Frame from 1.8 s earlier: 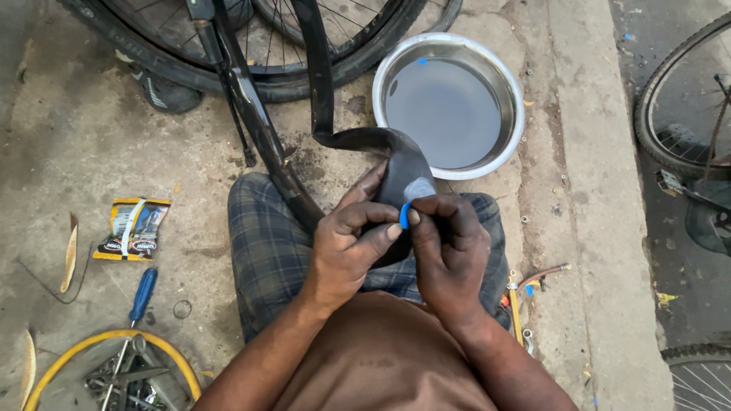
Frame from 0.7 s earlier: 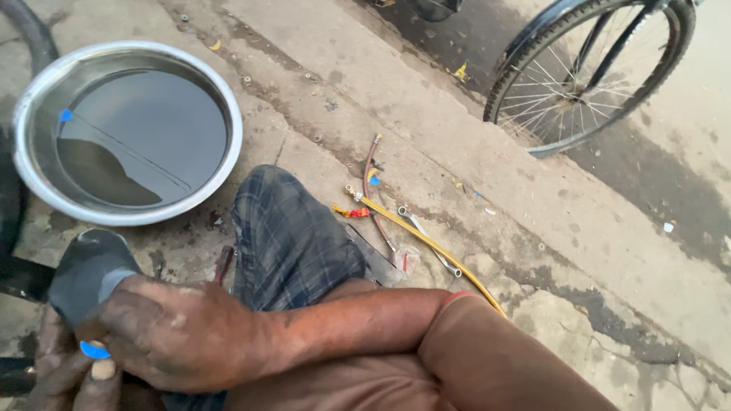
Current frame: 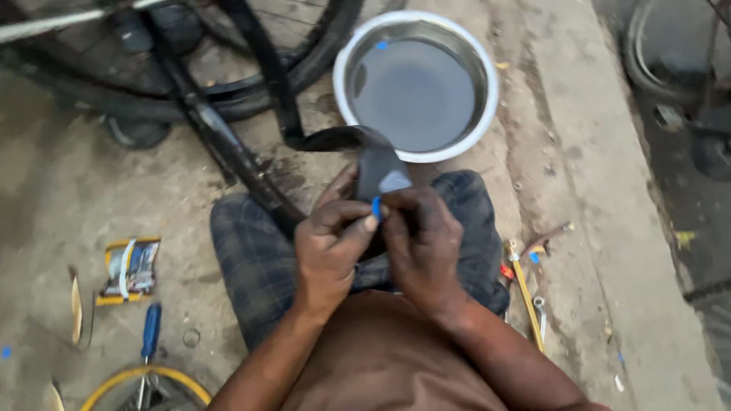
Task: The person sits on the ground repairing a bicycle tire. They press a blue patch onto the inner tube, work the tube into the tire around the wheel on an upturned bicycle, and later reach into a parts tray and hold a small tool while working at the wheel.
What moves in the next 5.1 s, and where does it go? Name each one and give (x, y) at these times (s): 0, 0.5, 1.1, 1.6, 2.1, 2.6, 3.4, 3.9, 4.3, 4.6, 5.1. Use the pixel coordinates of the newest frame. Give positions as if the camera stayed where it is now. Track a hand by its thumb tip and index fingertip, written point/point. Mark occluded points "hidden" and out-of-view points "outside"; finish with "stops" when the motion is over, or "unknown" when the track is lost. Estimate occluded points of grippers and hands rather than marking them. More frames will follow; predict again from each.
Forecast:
round tire patch: (376, 208) (374, 205) (387, 202) (367, 226) (392, 231) (424, 220) (475, 202) (397, 222) (382, 205) (389, 201) (388, 207)
blue patch backing film: (377, 208) (376, 205) (397, 194) (472, 145) hidden hidden hidden hidden hidden hidden hidden
left hand: (372, 220)/(375, 207) (368, 217)/(373, 205) (374, 210)/(376, 198) (355, 230)/(355, 221) (377, 239)/(379, 227) (388, 268)/(351, 181) (389, 272)/(394, 211) (393, 271)/(396, 211) (382, 252)/(380, 194) (391, 249)/(388, 189) (379, 249)/(384, 194)
right hand: (392, 209)/(392, 201) (387, 202)/(389, 196) (407, 196)/(407, 194) (498, 212)/(509, 185) (411, 238)/(409, 232) (475, 165)/(470, 169) (495, 199)/(499, 194) (411, 232)/(409, 222) (422, 229)/(412, 215) (399, 192)/(387, 198) (394, 198)/(383, 190)

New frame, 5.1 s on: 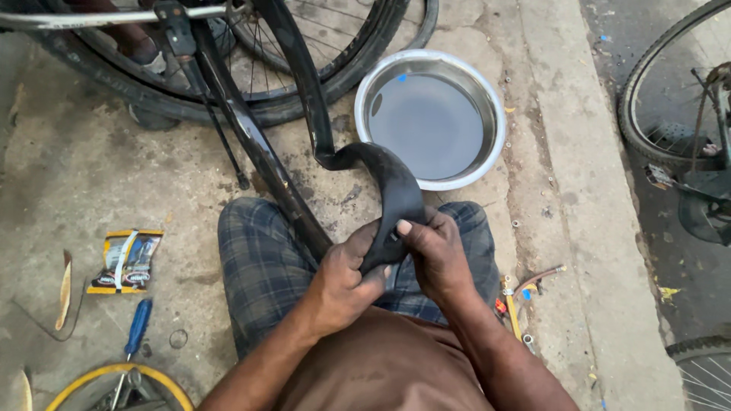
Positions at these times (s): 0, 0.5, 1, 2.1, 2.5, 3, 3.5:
black inner tube: (368, 156) (364, 156) (366, 157) (364, 158) (354, 155) (262, 185) hidden
left hand: (384, 270)/(394, 219) (380, 269)/(387, 216) (381, 268)/(385, 215) (372, 255)/(372, 205) (364, 243)/(367, 195) (111, 239)/(70, 213) unknown
right hand: (403, 224)/(392, 215) (390, 238)/(385, 219) (407, 232)/(403, 230) (383, 234)/(378, 226) (382, 221)/(369, 198) (339, 219)/(330, 221) (442, 162)/(453, 161)

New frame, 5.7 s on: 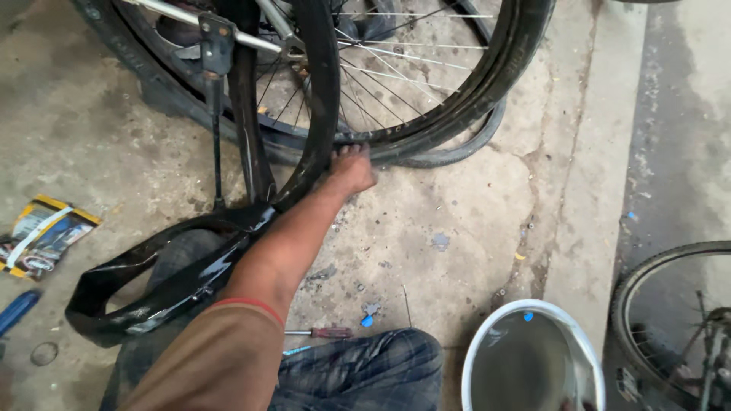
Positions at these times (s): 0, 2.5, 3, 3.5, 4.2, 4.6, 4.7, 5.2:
steel water basin: (532, 371) (566, 382) stops
silver bicycle with rear rack: (268, 40) (273, 1) outside outside outside outside outside outside
bicycle rear wheel with black tire: (320, 57) (367, 78) (357, 56) (368, 9) (361, 34) (354, 48) (364, 52) (359, 54)
right hand: (570, 383)/(586, 384) (378, 175)/(388, 164) (387, 161)/(393, 157) outside (404, 146)/(410, 142) (482, 154)/(493, 145) (487, 150)/(502, 129) (473, 175)/(480, 164)

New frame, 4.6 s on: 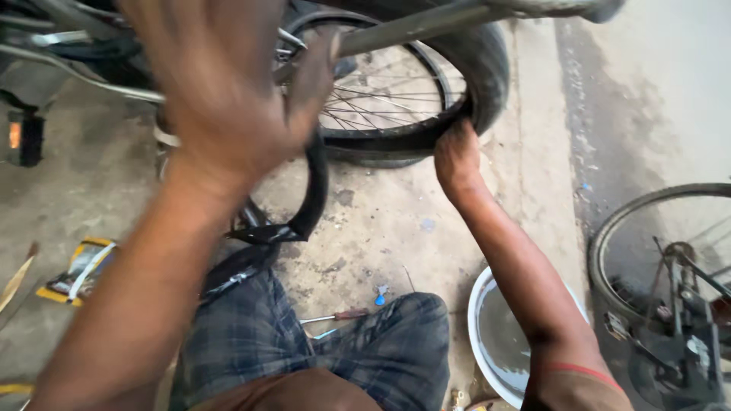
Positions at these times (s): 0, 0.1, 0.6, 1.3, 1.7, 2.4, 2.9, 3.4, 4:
silver bicycle with rear rack: (274, 51) (231, 55) (285, 43) (254, 22) (237, 40) outside (230, 6) (248, 23) (235, 11)
bicycle rear wheel with black tire: (337, 80) (344, 82) (340, 87) (322, 112) (320, 139) (314, 77) (304, 96) (314, 115) (304, 103)
left hand: (331, 62)/(309, 8) (376, 122)/(370, 90) (456, 159)/(460, 129) (381, 189)/(378, 172) (368, 209)/(371, 178) (430, 183)/(433, 141) (475, 166)/(475, 148) (402, 168)/(396, 167) (392, 184)/(398, 149)
right hand: (443, 146)/(450, 139) (446, 142)/(453, 125) (440, 165)/(444, 156) (421, 164)/(433, 159) (392, 192)/(398, 189) (425, 147)/(430, 128) (425, 166)/(428, 150) (410, 174)/(415, 161) (407, 163)/(417, 148)

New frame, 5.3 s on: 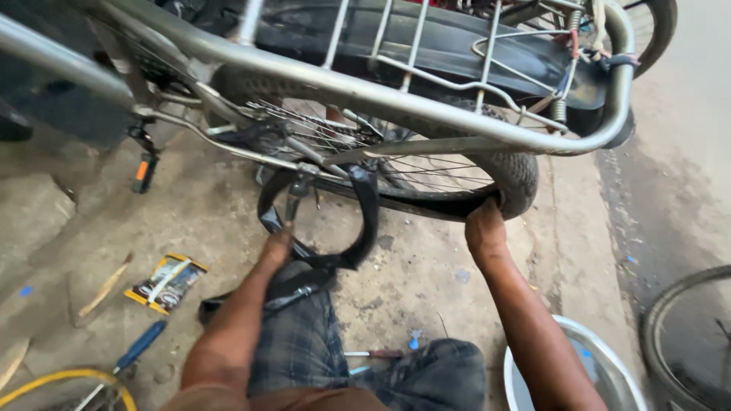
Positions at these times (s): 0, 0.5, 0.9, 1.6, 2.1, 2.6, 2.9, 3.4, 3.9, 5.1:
silver bicycle with rear rack: (308, 103) (314, 117) (339, 130) (347, 143) stops
bicycle rear wheel with black tire: (371, 148) (371, 163) (378, 171) (385, 180) (377, 179) (392, 176) (394, 170) (376, 175) (391, 166) (378, 172)
left hand: (298, 208)/(298, 240) (295, 225)/(298, 247) (401, 272)/(396, 253) (411, 194)/(421, 193) (488, 251)/(491, 221) (455, 209)/(456, 196) (442, 197)/(439, 188) (504, 247)/(497, 209) (414, 186)/(419, 173) (415, 184)/(426, 177)
right hand: (473, 218)/(478, 217) (453, 228)/(462, 226) (449, 248)/(453, 238) (532, 240)/(523, 230) (539, 222)/(505, 200) (545, 216)/(510, 195) (553, 213)/(521, 184) (562, 224)/(531, 191) (535, 207)/(524, 188) (548, 215)/(513, 187)

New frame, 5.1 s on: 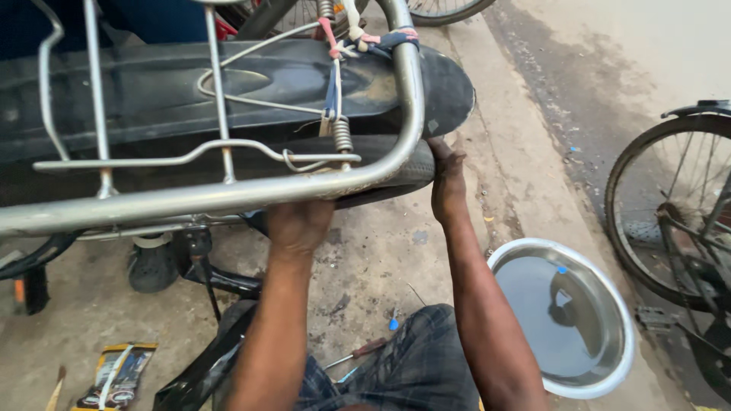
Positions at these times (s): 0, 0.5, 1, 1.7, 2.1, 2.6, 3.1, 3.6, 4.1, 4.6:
bicycle rear wheel with black tire: (268, 183) (268, 176) (280, 182) (281, 181) (270, 178) (268, 178) (272, 174) (267, 174) (275, 176) (284, 182)
left hand: (307, 183)/(317, 170) (425, 197)/(422, 174) (432, 209)/(423, 180) (413, 210)/(410, 178) (438, 202)/(424, 177) (329, 177)/(326, 162) (431, 189)/(430, 179) (420, 193)/(417, 169) (398, 195)/(397, 179) (429, 202)/(423, 183)
right hand: (461, 158)/(423, 139) (461, 162)/(414, 129) (475, 153)/(450, 138) (449, 162)/(435, 134) (448, 155)/(433, 133) (457, 149)/(444, 126) (472, 155)/(450, 126) (473, 148)/(457, 134) (467, 147)/(448, 125) (460, 145)/(447, 128)

